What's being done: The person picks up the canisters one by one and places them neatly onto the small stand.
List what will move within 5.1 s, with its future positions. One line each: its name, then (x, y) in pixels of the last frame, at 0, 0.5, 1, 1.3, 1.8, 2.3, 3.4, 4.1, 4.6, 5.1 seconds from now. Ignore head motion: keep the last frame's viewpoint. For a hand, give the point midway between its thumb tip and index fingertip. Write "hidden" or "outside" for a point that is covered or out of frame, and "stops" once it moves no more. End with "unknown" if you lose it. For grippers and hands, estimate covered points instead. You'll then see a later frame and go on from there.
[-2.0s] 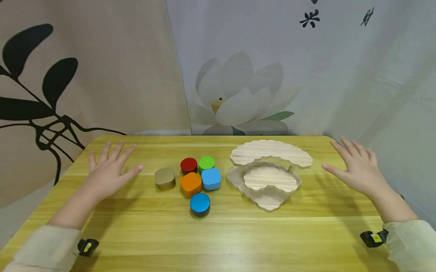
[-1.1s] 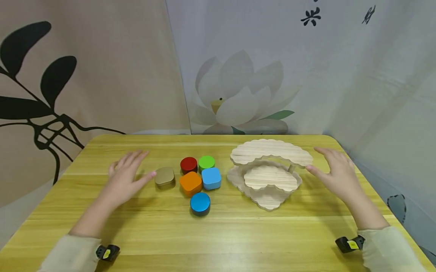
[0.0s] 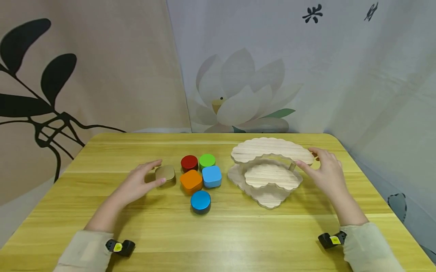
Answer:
gold rounded-square canister: (166, 176) (166, 176) (165, 175) (165, 175) (164, 172) (167, 169) (186, 152) (213, 145) (239, 143) (261, 139)
left hand: (160, 169) (163, 172) (161, 174) (161, 173) (160, 171) (162, 167) (182, 149) (208, 143) (234, 141) (255, 136)

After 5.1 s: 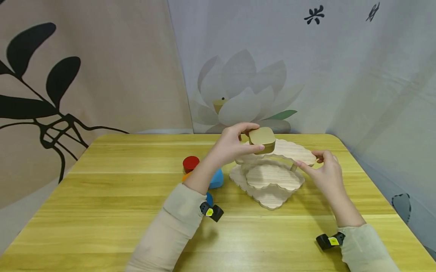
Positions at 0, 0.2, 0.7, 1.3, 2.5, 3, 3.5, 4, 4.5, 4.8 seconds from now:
gold rounded-square canister: (262, 141) (269, 140) (288, 140) (305, 140) (306, 146) stops
left hand: (257, 138) (264, 137) (284, 136) (301, 136) (304, 141) (304, 145) (303, 141) (297, 138) (286, 142) (277, 142)

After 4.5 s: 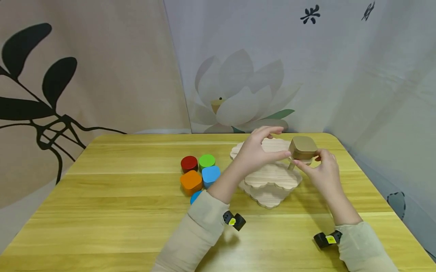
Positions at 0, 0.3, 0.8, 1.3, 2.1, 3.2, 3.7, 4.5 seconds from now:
left hand: (282, 141) (274, 141) (253, 144) (229, 148) (197, 156) (184, 179) stops

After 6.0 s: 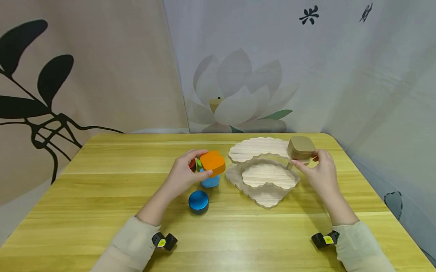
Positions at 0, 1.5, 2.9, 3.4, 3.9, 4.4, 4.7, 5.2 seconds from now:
orange rounded-square canister: (213, 163) (262, 136) (276, 136) (277, 140) stops
left hand: (207, 162) (255, 133) (271, 133) (271, 136) (271, 137) (269, 133) (264, 131) (244, 135)

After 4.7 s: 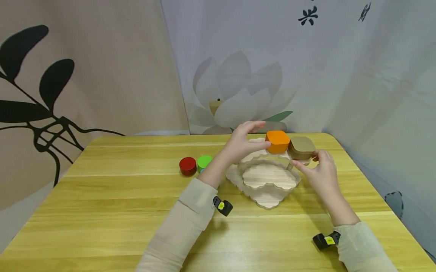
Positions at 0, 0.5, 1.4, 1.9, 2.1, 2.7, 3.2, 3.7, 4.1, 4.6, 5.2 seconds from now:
red round canister: (188, 166) (188, 166) (188, 166) (188, 166) (188, 166) (188, 166) (188, 166) (187, 165) (187, 162) (191, 157) (204, 147)
left hand: (264, 133) (244, 137) (199, 150) (185, 152) (182, 153) (181, 159) (182, 161) (183, 162) (182, 159) (187, 154) (200, 143)

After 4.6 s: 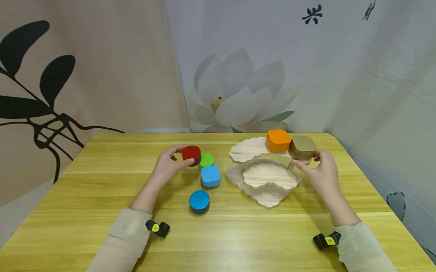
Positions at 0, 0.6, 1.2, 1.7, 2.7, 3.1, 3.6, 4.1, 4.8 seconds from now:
red round canister: (191, 156) (205, 146) (231, 137) (249, 133) (258, 138) (257, 140) stops
left hand: (187, 152) (201, 142) (227, 133) (244, 129) (254, 133) (253, 136) (250, 137) (234, 137) (203, 146)

